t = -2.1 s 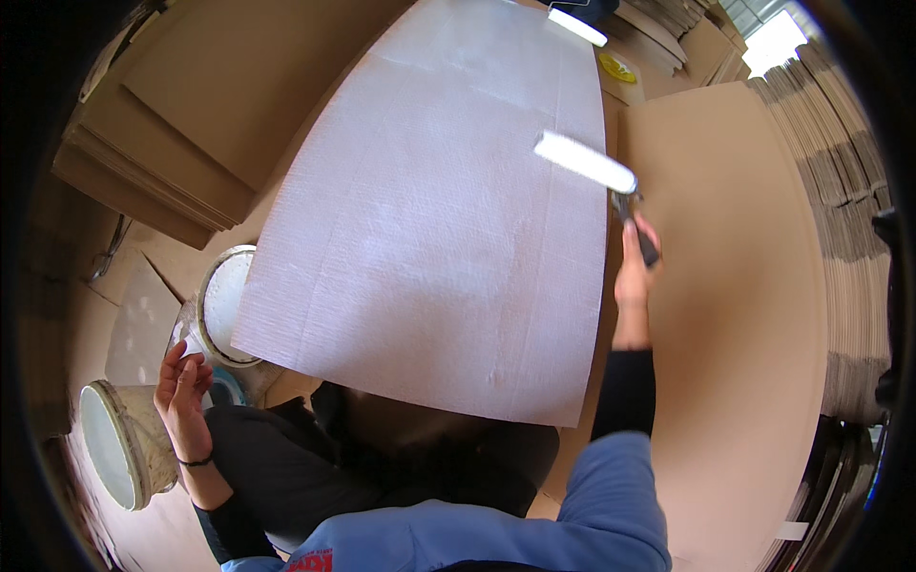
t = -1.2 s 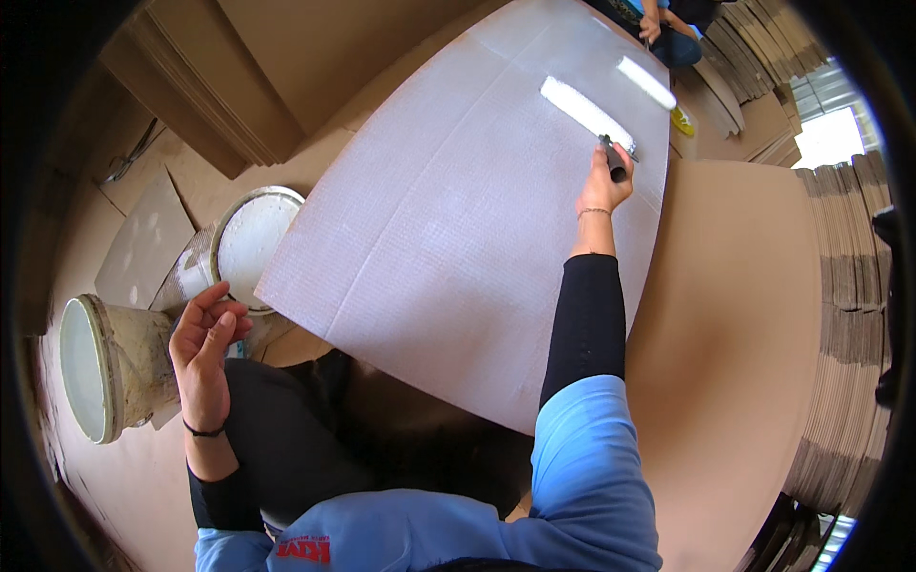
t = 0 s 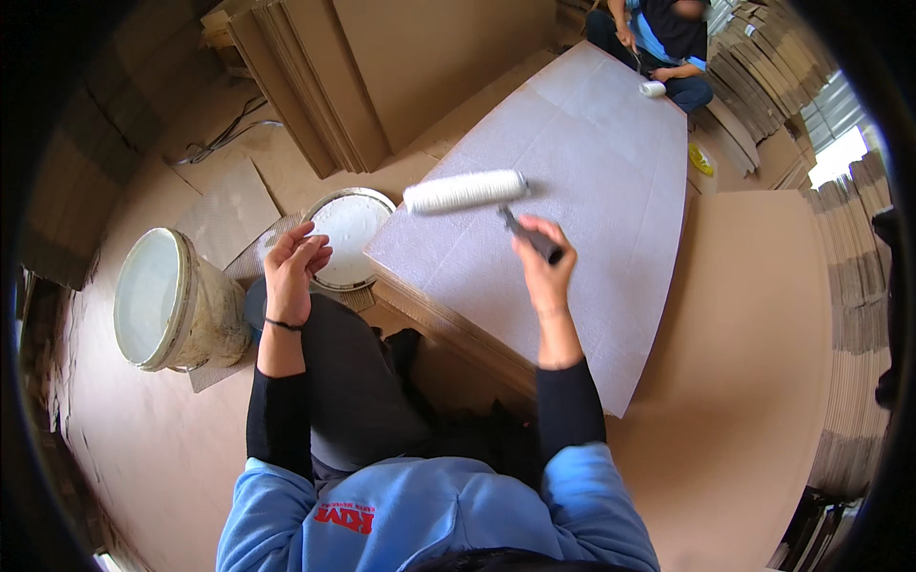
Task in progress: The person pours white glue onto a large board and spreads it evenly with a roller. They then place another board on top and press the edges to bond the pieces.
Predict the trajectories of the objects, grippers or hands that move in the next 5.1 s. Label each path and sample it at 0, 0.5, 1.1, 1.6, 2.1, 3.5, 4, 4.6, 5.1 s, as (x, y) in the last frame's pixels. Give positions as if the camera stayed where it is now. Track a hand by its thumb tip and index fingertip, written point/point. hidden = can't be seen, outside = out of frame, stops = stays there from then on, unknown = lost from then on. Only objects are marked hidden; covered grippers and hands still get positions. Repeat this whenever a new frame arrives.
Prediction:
white paint roller with dark handle: (469, 192) (466, 242) (493, 102) (353, 240) (359, 244) (507, 182) (279, 158) (315, 228) (327, 236)
left hand: (314, 237)/(314, 224) (350, 257)/(351, 235) (340, 262)/(344, 239) (290, 265)/(291, 245) (288, 253)/(290, 236) (417, 285)/(443, 273) (306, 224)/(321, 228) (327, 264)/(332, 268) (338, 309)/(329, 315)
right hand: (517, 243)/(523, 226) (498, 354)/(501, 337) (481, 127)/(489, 114) (341, 330)/(350, 311) (413, 291)/(409, 268) (616, 235)/(631, 215) (315, 346)/(291, 292) (477, 393)/(476, 360) (501, 390)/(501, 372)

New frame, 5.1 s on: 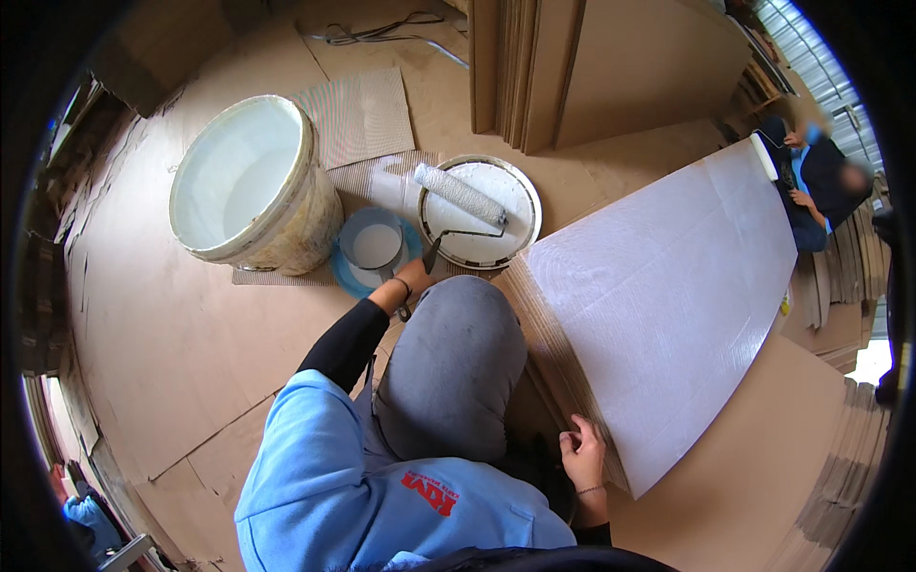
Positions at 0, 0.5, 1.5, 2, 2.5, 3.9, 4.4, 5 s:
white paint roller with dark handle: (462, 197) (480, 206) stops
left hand: (439, 276)/(424, 275) (516, 233)/(517, 241) (641, 437)/(653, 435) (647, 417)/(652, 412) (653, 419)/(653, 414) (644, 416)/(654, 413) (661, 281)/(646, 288) (611, 213)/(606, 219)
right hand: (566, 436)/(574, 421) (562, 445)/(563, 449) (637, 473)/(649, 439) (624, 460)/(651, 417) (639, 472)/(660, 422) (613, 459)/(653, 409) (557, 481)/(573, 463) (563, 480)/(576, 481)

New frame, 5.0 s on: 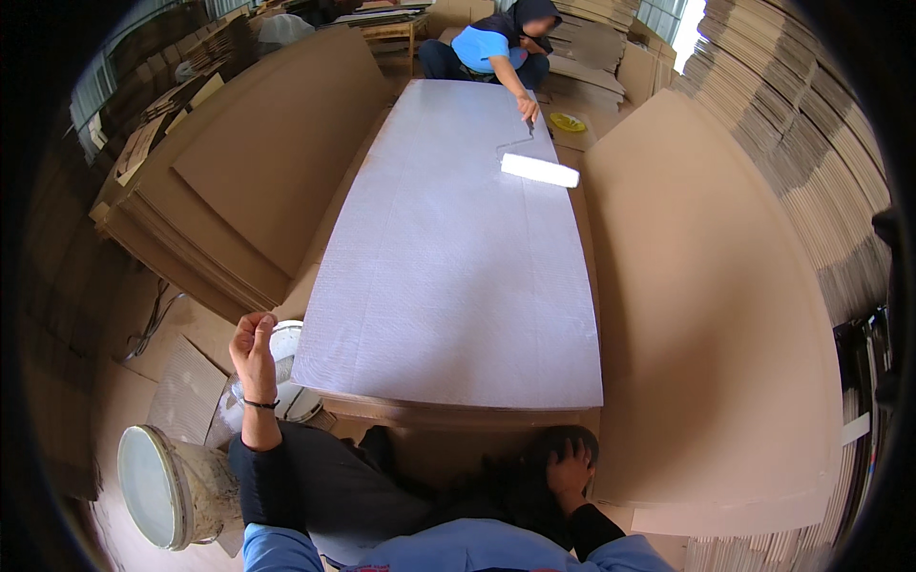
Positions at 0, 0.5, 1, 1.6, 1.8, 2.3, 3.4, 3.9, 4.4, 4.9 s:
left hand: (264, 316)/(272, 319) (265, 317)/(269, 315) (261, 319)/(265, 316) (262, 318)/(266, 316) (262, 319)/(267, 316) (251, 319)/(261, 319) (222, 319)/(232, 326) (215, 322)/(229, 327) (224, 312)/(232, 308) (250, 285)/(239, 288)

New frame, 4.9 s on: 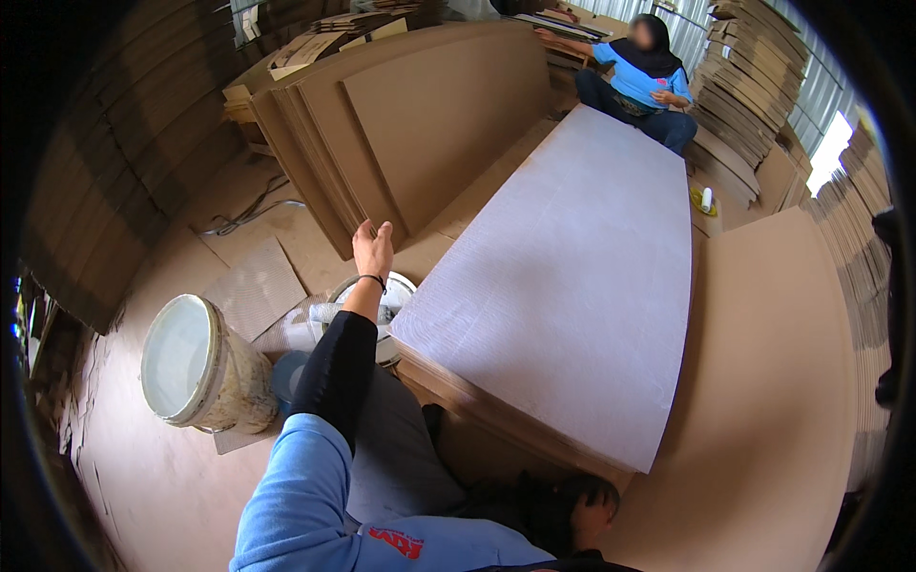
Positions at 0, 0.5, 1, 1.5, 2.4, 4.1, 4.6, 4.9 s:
large brown cardboard sheet: (451, 114) (451, 114) (432, 107) (463, 100) (612, 172) (610, 331) (607, 333) (615, 337)
left hand: (385, 224)/(369, 221) (385, 229)/(365, 225) (370, 196)/(317, 199) (337, 150)/(280, 160) (538, 159)/(543, 145) (470, 367)/(471, 362) (464, 367)/(463, 361) (476, 378)/(475, 378)
right hand: (584, 496)/(602, 490) (584, 500)/(602, 493) (585, 497)/(602, 489) (591, 501)/(606, 495) (713, 420)/(680, 385) (630, 453)/(639, 452) stops

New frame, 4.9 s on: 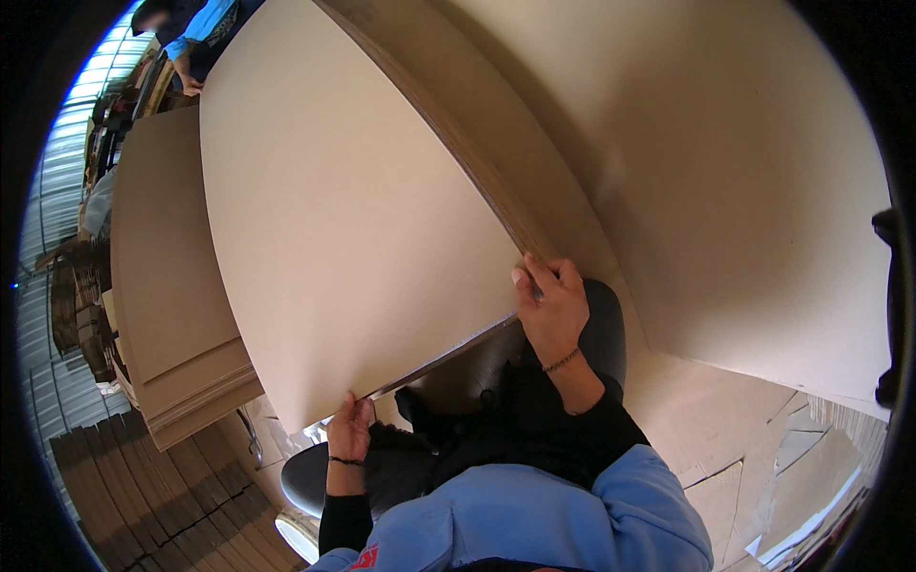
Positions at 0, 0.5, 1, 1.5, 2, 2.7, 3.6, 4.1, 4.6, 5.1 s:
large brown cardboard sheet: (343, 229) (328, 208) (242, 229) (176, 290) (183, 319) (208, 441) stops
left hand: (344, 394)/(349, 390) (422, 310)/(403, 271) unknown
right hand: (520, 274)/(528, 260) (524, 276)/(532, 260) (377, 191)/(377, 138) (414, 183)/(418, 136) (421, 172)/(424, 127) (429, 218)/(431, 169) stops

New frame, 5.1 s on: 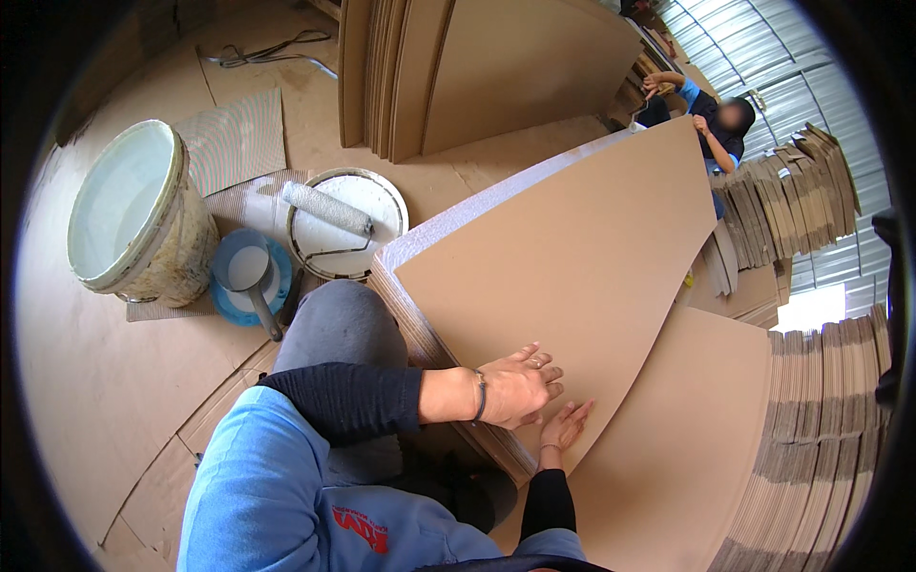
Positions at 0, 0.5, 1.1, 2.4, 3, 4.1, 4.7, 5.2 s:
large brown cardboard sheet: (570, 269) (570, 269) (570, 269) (581, 333) (572, 339) (612, 373) stops
left hand: (532, 419)/(558, 386) (529, 420)/(555, 389) (522, 421)/(548, 390) (479, 365)/(492, 316) (480, 338)/(496, 295) (577, 420)/(598, 391) stops

